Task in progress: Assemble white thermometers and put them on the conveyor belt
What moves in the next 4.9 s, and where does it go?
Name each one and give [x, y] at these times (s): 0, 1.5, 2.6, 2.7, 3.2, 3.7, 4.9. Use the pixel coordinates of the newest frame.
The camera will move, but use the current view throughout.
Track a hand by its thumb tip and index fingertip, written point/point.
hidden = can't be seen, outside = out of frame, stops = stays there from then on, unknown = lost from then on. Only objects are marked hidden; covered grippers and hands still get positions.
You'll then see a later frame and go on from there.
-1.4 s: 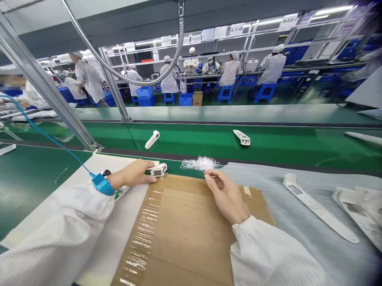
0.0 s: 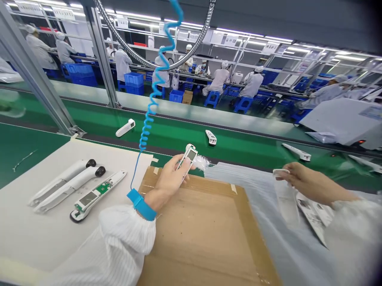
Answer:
white thermometer body: [187, 159] [224, 174] [222, 175] [221, 174] [159, 124] [109, 126] [109, 126]
white thermometer body: [211, 137] [211, 137] [211, 137] [211, 137] [211, 137] [205, 125] [183, 169]
left hand: [191, 160]/[192, 161] [210, 182]/[204, 167] [215, 182]/[209, 170] [210, 182]/[205, 170] [153, 127]/[147, 126] [176, 128]/[171, 124] [185, 173]/[189, 173]
right hand: [273, 171]/[274, 174] [212, 166]/[201, 167] [213, 166]/[200, 170] [214, 166]/[200, 170] [206, 172]/[204, 166] [207, 175]/[205, 167] [195, 166]/[193, 171]

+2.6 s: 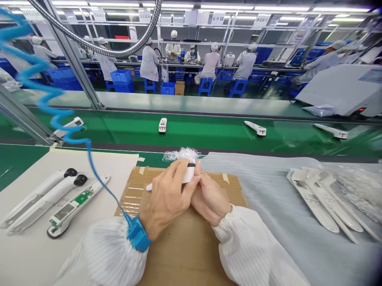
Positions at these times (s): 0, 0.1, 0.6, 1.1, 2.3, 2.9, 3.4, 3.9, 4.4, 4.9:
white thermometer body: [186, 174] [185, 172] [130, 120] [58, 132] stops
white thermometer body: [162, 125] [162, 125] [162, 125] [167, 117] [152, 169] [144, 160] [142, 162] [136, 154] [135, 156] [134, 159]
left hand: [198, 177]/[193, 164] [194, 177]/[190, 164] [137, 125]/[132, 124] [161, 122]/[155, 119] [170, 170]/[175, 169] [168, 164]/[171, 155] [166, 165]/[171, 157] [168, 160]/[166, 152] [164, 162]/[166, 154] [166, 162]/[169, 156]
right hand: [195, 160]/[182, 166] [196, 160]/[184, 165] [192, 166]/[191, 160] [196, 169]/[194, 160] [179, 161]/[177, 166] [171, 152]/[174, 160] [174, 150]/[173, 156] [168, 147]/[170, 150] [165, 150]/[168, 156] [170, 147]/[168, 153]

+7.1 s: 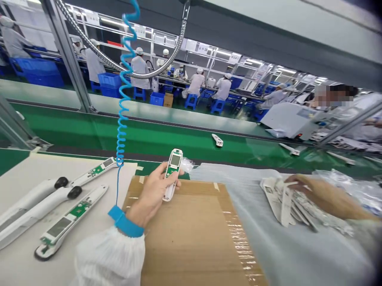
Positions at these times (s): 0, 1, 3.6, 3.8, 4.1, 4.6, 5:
white thermometer body: [173, 172] [188, 173] [111, 140] stops
white thermometer body: [218, 141] [218, 141] hidden hidden [172, 138] [188, 186] [159, 180]
left hand: [183, 170]/[180, 166] [185, 179]/[183, 171] unknown
right hand: [292, 184]/[290, 184] [191, 176]/[184, 169] [192, 175]/[188, 170] [190, 175]/[190, 178] [185, 182]/[187, 182] [193, 176]/[190, 176] [188, 167]/[188, 170]

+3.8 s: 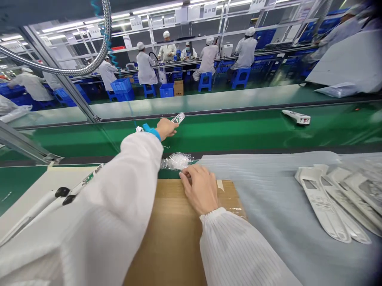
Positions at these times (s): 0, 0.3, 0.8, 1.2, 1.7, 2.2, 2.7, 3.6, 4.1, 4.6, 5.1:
white thermometer body: [88, 179] [88, 179] [88, 179] [88, 179] [88, 179] [88, 179] [88, 179] [88, 179] [88, 179] [88, 179] [156, 179]
white thermometer body: hidden [126, 140] [98, 226] [84, 204] [39, 224] [53, 215] [20, 229] hidden [106, 203] outside outside
white plastic cover: hidden hidden [308, 212] [308, 212] [308, 202] [233, 169] hidden hidden hidden hidden hidden
right hand: [182, 174]/[182, 178] [177, 182]/[180, 182] [173, 179]/[171, 179] [180, 165]/[180, 169] [301, 172]/[288, 166] [243, 151]/[248, 153] [162, 181]/[163, 173] [180, 163]/[163, 174] [176, 168]/[174, 169] [170, 176]/[173, 173] [162, 177]/[160, 174]

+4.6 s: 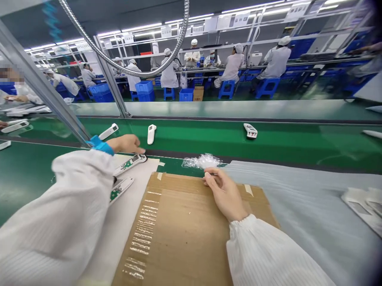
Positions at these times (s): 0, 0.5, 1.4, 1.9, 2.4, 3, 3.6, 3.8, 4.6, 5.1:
white thermometer body: [128, 164] [189, 174] [168, 164] [170, 169] [180, 172] [194, 171] [191, 172] [199, 175] [194, 180] [150, 128]
white plastic cover: hidden outside outside hidden hidden [269, 175] hidden hidden hidden hidden
right hand: [207, 173]/[206, 172] [203, 172]/[200, 169] [206, 164]/[208, 165] [253, 158]/[257, 160] [295, 164]/[282, 160] [281, 156]/[279, 155] [208, 170]/[208, 158] [220, 162]/[209, 161] [207, 168]/[197, 171] [201, 177]/[200, 167]

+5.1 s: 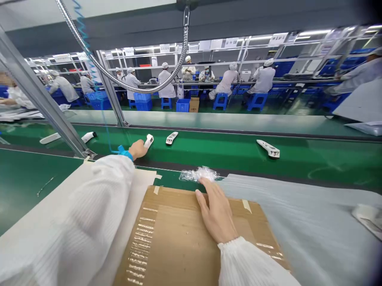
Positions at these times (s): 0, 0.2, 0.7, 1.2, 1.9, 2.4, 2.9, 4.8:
white thermometer body: [172, 138] [171, 138] [180, 144] [199, 203] [168, 181] [163, 177] [169, 181] [205, 194]
left hand: [151, 145]/[147, 143] [166, 137]/[161, 137] [177, 141]/[168, 130] [195, 209]/[199, 189] [174, 184]/[172, 173] [170, 179]/[165, 170] [174, 182]/[170, 173] [195, 193]/[191, 180]
right hand: [198, 193]/[197, 181] [197, 194]/[196, 186] [209, 188]/[207, 183] [206, 191]/[204, 195] [195, 183]/[195, 190] [196, 181]/[196, 186] [187, 177]/[189, 183] [204, 186]/[201, 184]

